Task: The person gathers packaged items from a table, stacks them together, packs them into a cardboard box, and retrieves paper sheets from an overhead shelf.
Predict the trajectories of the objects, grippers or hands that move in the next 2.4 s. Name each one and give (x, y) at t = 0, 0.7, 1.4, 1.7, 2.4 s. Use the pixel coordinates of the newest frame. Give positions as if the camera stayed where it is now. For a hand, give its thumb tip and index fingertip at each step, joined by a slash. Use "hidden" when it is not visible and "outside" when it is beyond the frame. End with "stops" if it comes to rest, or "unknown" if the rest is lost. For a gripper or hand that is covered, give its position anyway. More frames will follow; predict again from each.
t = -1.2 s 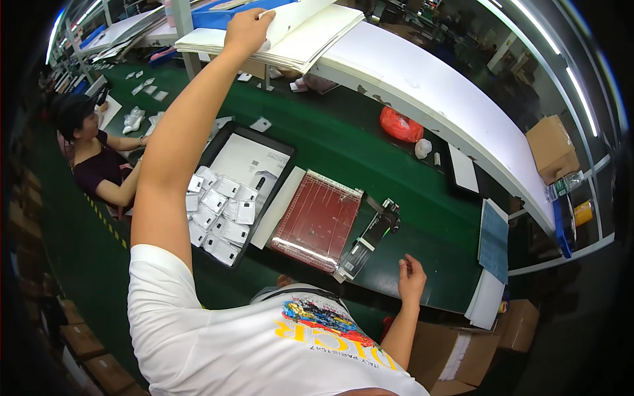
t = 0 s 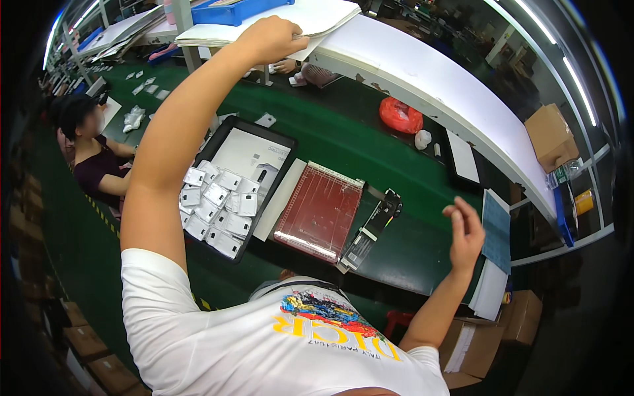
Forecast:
large white paper sheet: (297, 48) (295, 42) (314, 36) (367, 74) (497, 212)
stack of white paper sheets: (282, 20) (273, 14) (274, 12) (268, 16) hidden
left hand: (304, 43)/(296, 36) (303, 36)/(296, 32) (300, 27)/(296, 26) (299, 36)/(296, 34) (300, 195)/(299, 190)
right hand: (456, 212)/(456, 200) (297, 47)/(293, 56) (372, 39)/(363, 45) (499, 113)/(490, 113) (551, 274)/(543, 264)

